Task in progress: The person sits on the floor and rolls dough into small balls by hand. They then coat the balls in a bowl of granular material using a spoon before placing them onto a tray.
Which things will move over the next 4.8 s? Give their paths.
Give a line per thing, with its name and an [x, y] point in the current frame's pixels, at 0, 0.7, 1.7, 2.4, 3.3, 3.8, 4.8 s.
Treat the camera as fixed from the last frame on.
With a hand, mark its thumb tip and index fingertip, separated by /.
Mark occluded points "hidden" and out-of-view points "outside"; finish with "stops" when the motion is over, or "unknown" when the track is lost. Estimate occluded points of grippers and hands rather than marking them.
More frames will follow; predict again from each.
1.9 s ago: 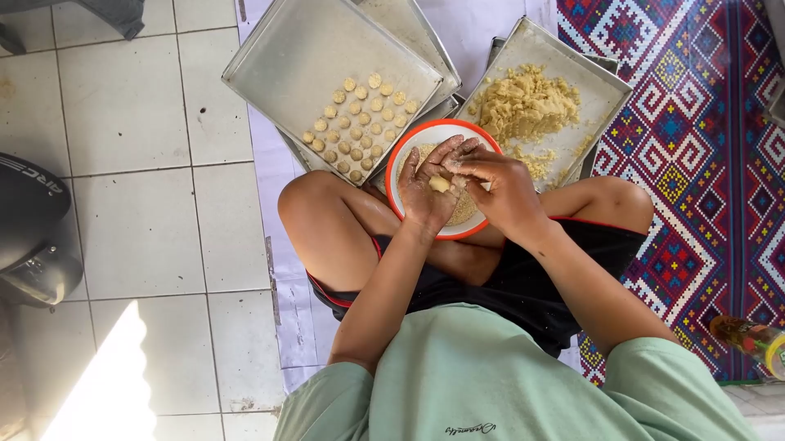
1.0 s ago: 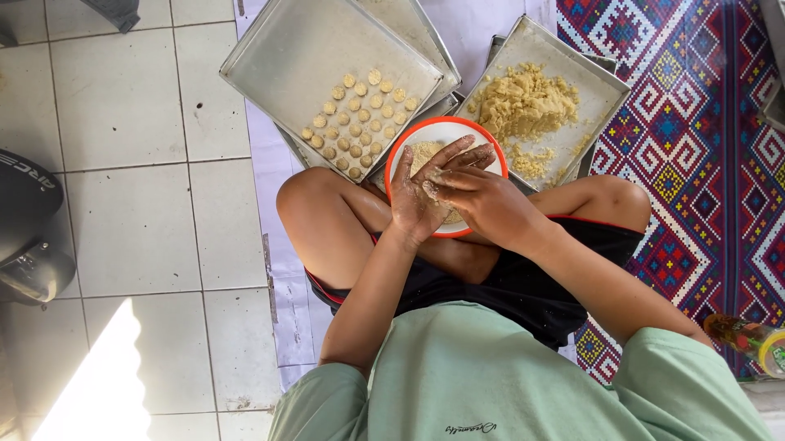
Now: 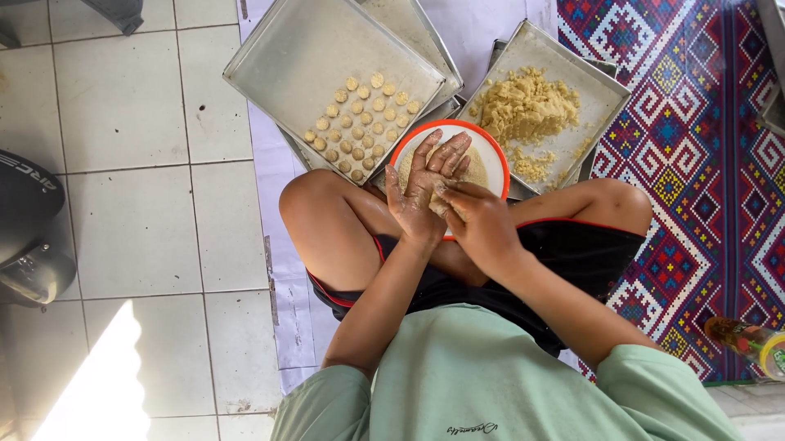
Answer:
small piece of yellow dough: [438, 203] [440, 221] [436, 253] [435, 260] [435, 269] [435, 266] [427, 267]
left hand: [385, 169]/[435, 135] [399, 182]/[447, 159] [402, 211]/[445, 192] [399, 217]/[448, 201] [400, 223]/[448, 208] [402, 222]/[445, 210] [397, 223]/[439, 210]
right hand: [444, 208]/[439, 194] [443, 225]/[439, 214] [445, 253]/[435, 246] [442, 266]/[433, 261] [437, 271]/[427, 260] [435, 269]/[429, 261] [436, 269]/[420, 264]

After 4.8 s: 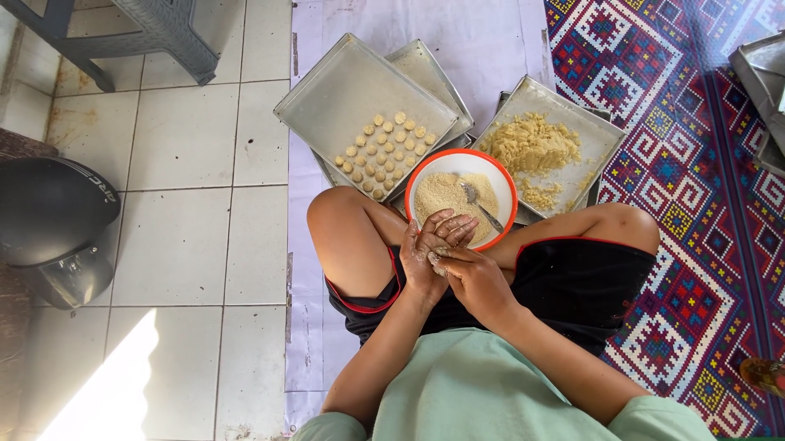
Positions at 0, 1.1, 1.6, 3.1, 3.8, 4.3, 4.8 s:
right hand: [445, 265]/[431, 260] [439, 276]/[431, 268] stops

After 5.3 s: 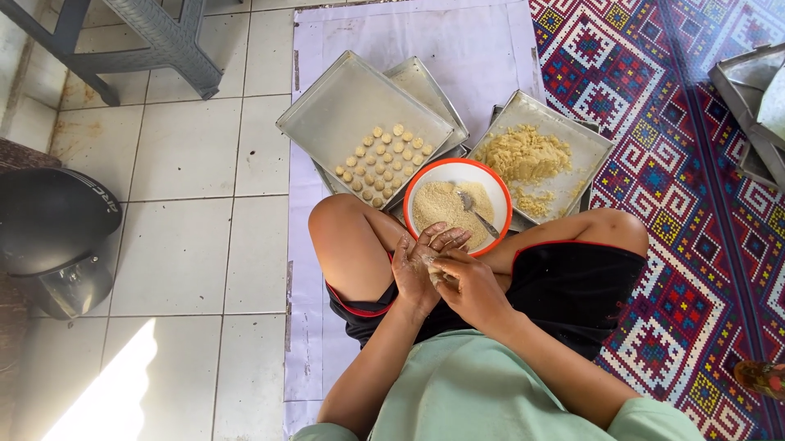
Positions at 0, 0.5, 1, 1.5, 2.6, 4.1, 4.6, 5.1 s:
small piece of yellow dough: [431, 271] [430, 267] [437, 253] [436, 231] [428, 242] [420, 240] stops
left hand: [403, 237]/[440, 228] [400, 233]/[441, 220] [397, 217]/[438, 202] [397, 199]/[444, 184] [391, 204]/[435, 189] [368, 211]/[416, 184] stops
right hand: [434, 282]/[426, 266] [438, 274]/[429, 271] [437, 257]/[431, 246] [455, 233]/[445, 223] [423, 244]/[418, 232] [437, 251]/[440, 249] [426, 259]/[427, 254] [434, 246]/[436, 239]

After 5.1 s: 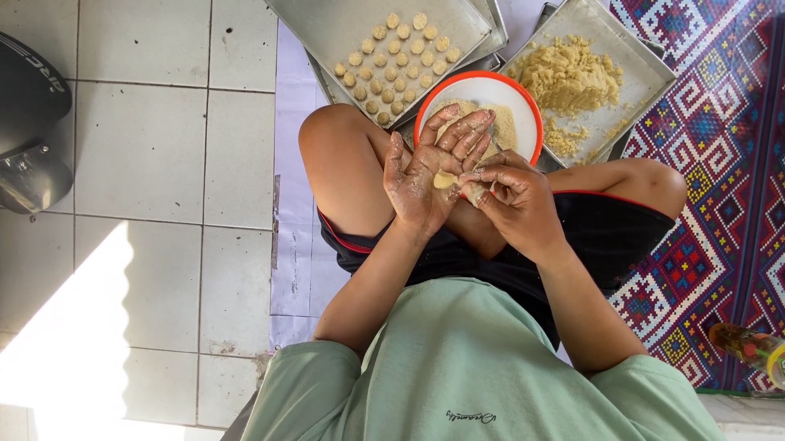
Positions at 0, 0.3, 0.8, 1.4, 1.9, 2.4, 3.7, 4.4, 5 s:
left hand: [389, 137]/[449, 112] [398, 138]/[460, 112] [402, 133]/[464, 108] [404, 133]/[466, 113] [398, 134]/[460, 114] stops
right hand: [462, 188]/[465, 178] [455, 186]/[460, 177] [456, 195]/[458, 179] [451, 195]/[449, 187] [446, 194]/[441, 185] [454, 195]/[449, 181] [442, 193]/[433, 182] [446, 182]/[442, 169] [447, 186]/[438, 183]

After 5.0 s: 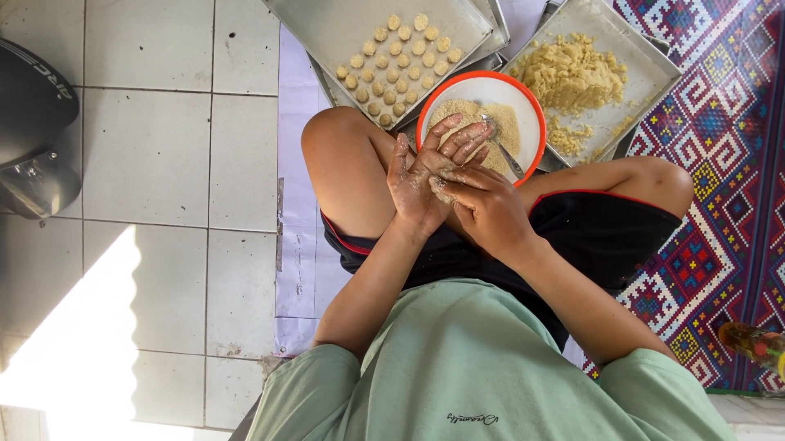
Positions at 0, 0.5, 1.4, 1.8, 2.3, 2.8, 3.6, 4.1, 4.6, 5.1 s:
left hand: [396, 138]/[453, 118] [401, 141]/[452, 120] [399, 142]/[454, 116] [409, 149]/[461, 123] [393, 149]/[445, 123] [388, 142]/[440, 112] [395, 145]/[454, 126] [394, 151]/[452, 128] [391, 154]/[447, 129] [396, 157]/[455, 134]
right hand: [448, 189]/[439, 186] [437, 190]/[444, 182] [414, 240]/[415, 195] [419, 245]/[422, 192] [431, 230]/[438, 181] [419, 250]/[421, 200] [439, 195]/[440, 182] [416, 230]/[418, 196] [434, 228]/[438, 186] [421, 253]/[421, 207]

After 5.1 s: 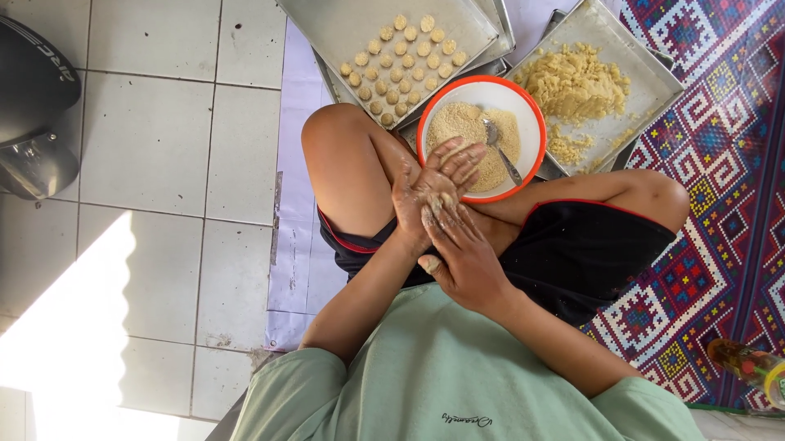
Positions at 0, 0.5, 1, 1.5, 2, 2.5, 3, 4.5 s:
left hand: [396, 158]/[456, 138] [398, 164]/[455, 141] [394, 165]/[449, 143] [407, 172]/[457, 154] [386, 166]/[437, 143] [401, 172]/[454, 151] [388, 164]/[441, 137] [390, 152]/[450, 129]
right hand: [416, 256]/[419, 209] [430, 233]/[439, 190] [415, 265]/[420, 221] [420, 242]/[429, 197] [419, 252]/[429, 210] [412, 257]/[418, 212] [426, 245]/[437, 200] [457, 210]/[468, 187]

